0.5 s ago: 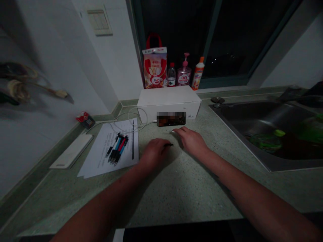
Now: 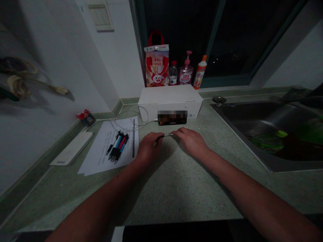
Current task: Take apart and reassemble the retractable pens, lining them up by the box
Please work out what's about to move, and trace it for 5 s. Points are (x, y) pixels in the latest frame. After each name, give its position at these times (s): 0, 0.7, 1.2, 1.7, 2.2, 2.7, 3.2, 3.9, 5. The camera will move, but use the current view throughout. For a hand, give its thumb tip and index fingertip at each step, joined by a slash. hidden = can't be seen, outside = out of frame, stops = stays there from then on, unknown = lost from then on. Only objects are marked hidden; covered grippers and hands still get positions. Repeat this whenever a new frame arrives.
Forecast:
red retractable pen: (175, 134) (173, 137) (172, 141) (171, 141) (170, 141) (169, 140) (168, 139) (169, 139) (174, 140)
left hand: (161, 139)/(164, 136) (161, 140)/(165, 139) (164, 142)/(167, 141) (163, 142)/(166, 141) (164, 143)/(166, 142) (163, 139)/(163, 138) (162, 139)/(162, 137) (163, 139)/(163, 139) (173, 155)/(172, 155)
right hand: (180, 137)/(171, 134) (178, 139)/(170, 137) (171, 142)/(169, 141) (170, 144)/(168, 140) (169, 143)/(168, 143) (170, 140)/(169, 141) (171, 139)/(170, 140) (171, 140)/(170, 141) (173, 132)/(176, 127)

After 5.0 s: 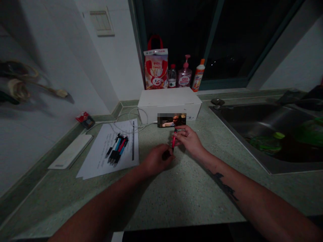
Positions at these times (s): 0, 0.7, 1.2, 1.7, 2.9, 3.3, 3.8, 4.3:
red retractable pen: (174, 142) (173, 137) (175, 138) (175, 135) (194, 126) (194, 127) stops
left hand: (172, 157)/(171, 157) (171, 155)/(171, 154) (171, 155)/(171, 154) (171, 154)/(173, 151) (166, 148)/(168, 144) (126, 138)/(125, 138) (131, 140)/(132, 141) (133, 142)/(133, 142)
right hand: (173, 134)/(175, 129) (169, 140)/(168, 134) (170, 139)/(173, 125) (172, 136)/(173, 123) (195, 129)/(197, 128) (192, 128)/(194, 126) (181, 136)/(181, 135) (179, 138)/(179, 137)

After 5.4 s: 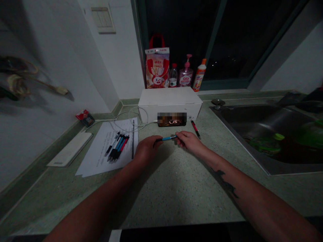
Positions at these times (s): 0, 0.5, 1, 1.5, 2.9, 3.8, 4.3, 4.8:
blue retractable pen: (167, 138) (168, 139) (169, 142) (172, 142) (179, 133) (175, 137) (171, 140) (170, 145)
thin white ink refill: hidden hidden hidden hidden (165, 135) (167, 142) stops
left hand: (160, 142)/(163, 139) (160, 141)/(163, 140) (162, 144)/(165, 142) (162, 144)/(165, 142) (157, 140)/(159, 140) (167, 143)/(171, 143) (165, 149)/(168, 148) (165, 149)/(167, 151)
right hand: (174, 132)/(175, 140) (172, 136)/(173, 137) (171, 139)/(173, 146) (169, 143)/(169, 143) (179, 135)/(177, 135) (171, 141)/(165, 141) (174, 141)/(169, 140) (173, 146)/(169, 146)

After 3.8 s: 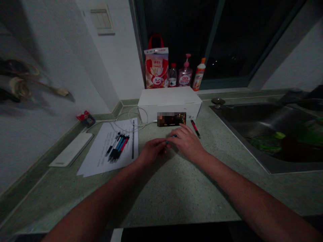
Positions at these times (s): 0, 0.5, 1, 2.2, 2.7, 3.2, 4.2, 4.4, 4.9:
blue retractable pen: (174, 136) (171, 140) (170, 144) stops
thin white ink refill: (167, 142) (167, 142) (167, 142) (170, 139) (170, 142) (170, 150) stops
black pen grip section: hidden hidden hidden (157, 140) (157, 144) (158, 146) (160, 143) (159, 142) (156, 141)
black pen grip section: hidden hidden hidden hidden hidden (179, 148) (169, 140) stops
left hand: (166, 143)/(171, 142) (165, 149)/(168, 148) (165, 149)/(167, 150) (155, 142)/(159, 140) (159, 144)/(161, 144) (160, 147)/(161, 148) (163, 145)/(164, 141) (161, 141)/(163, 142) (160, 140)/(161, 143)
right hand: (171, 141)/(165, 141) (174, 141)/(169, 139) (173, 145)/(169, 145) (176, 138)/(175, 138) (175, 140)/(173, 143) (177, 149)/(174, 151) (171, 139)/(172, 145) (173, 136)/(174, 144) (171, 142)/(170, 138)

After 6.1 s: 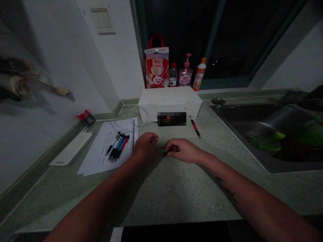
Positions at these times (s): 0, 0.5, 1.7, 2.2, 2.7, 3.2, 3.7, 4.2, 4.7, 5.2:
black pen grip section: (153, 140) hidden (159, 143) (157, 143) (158, 142) (157, 142) (176, 153) (178, 160) stops
black pen grip section: (169, 151) (170, 161) (174, 142) (170, 142) (171, 140) (171, 138) (181, 139) (179, 148) stops
left hand: (156, 139)/(158, 139) (154, 145)/(160, 143) (164, 144)/(165, 143) (164, 143)/(164, 143) (163, 141)/(163, 141) (163, 142)/(164, 142) (169, 153)/(171, 154) (161, 147)/(163, 147) (158, 148)/(160, 152) (158, 148)/(160, 152)
right hand: (169, 154)/(167, 152) (169, 157)/(169, 155) (169, 144)/(169, 143) (169, 140)/(169, 144) (169, 142)/(169, 140) (169, 142)/(169, 141) (172, 138)/(173, 142) (177, 149)/(176, 151) stops

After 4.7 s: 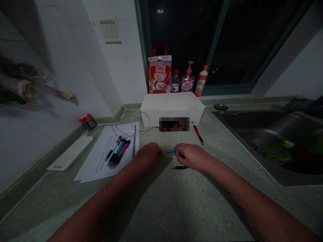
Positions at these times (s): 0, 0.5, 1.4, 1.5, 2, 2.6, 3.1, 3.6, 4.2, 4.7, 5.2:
blue retractable pen: (172, 151) (172, 150) (172, 150) (172, 150) (174, 151) (173, 150) (180, 137) (181, 138) (174, 146) (178, 139) (178, 138)
thin white ink refill: (170, 157) (170, 157) (170, 157) (170, 157) (170, 157) (170, 157) (178, 159) (173, 141) (170, 146) (176, 138) (174, 139)
black pen grip section: (180, 167) (180, 167) (180, 167) (180, 167) (180, 167) (180, 167) (180, 167) (180, 167) (180, 167) (181, 167) (163, 143)
black pen grip section: (182, 155) (182, 154) (181, 154) (182, 148) (181, 150) (181, 150) hidden hidden hidden hidden hidden
left hand: (159, 155)/(162, 159) (159, 154)/(162, 159) (165, 154)/(167, 154) (166, 154)/(168, 154) (166, 153)/(168, 156) (165, 151)/(167, 152) (166, 157)/(167, 158) (162, 145)/(165, 144) (165, 147)/(167, 139) (179, 170)/(181, 167) (161, 145)/(165, 141)
right hand: (179, 156)/(179, 158) (179, 155)/(179, 157) (178, 155)/(178, 156) (177, 151)/(177, 150) (179, 151)/(178, 150) (178, 151)/(177, 150) (179, 140)/(179, 141) (181, 141)/(179, 140) (178, 147)/(171, 144) (181, 142)/(174, 137) (185, 143)/(175, 138)

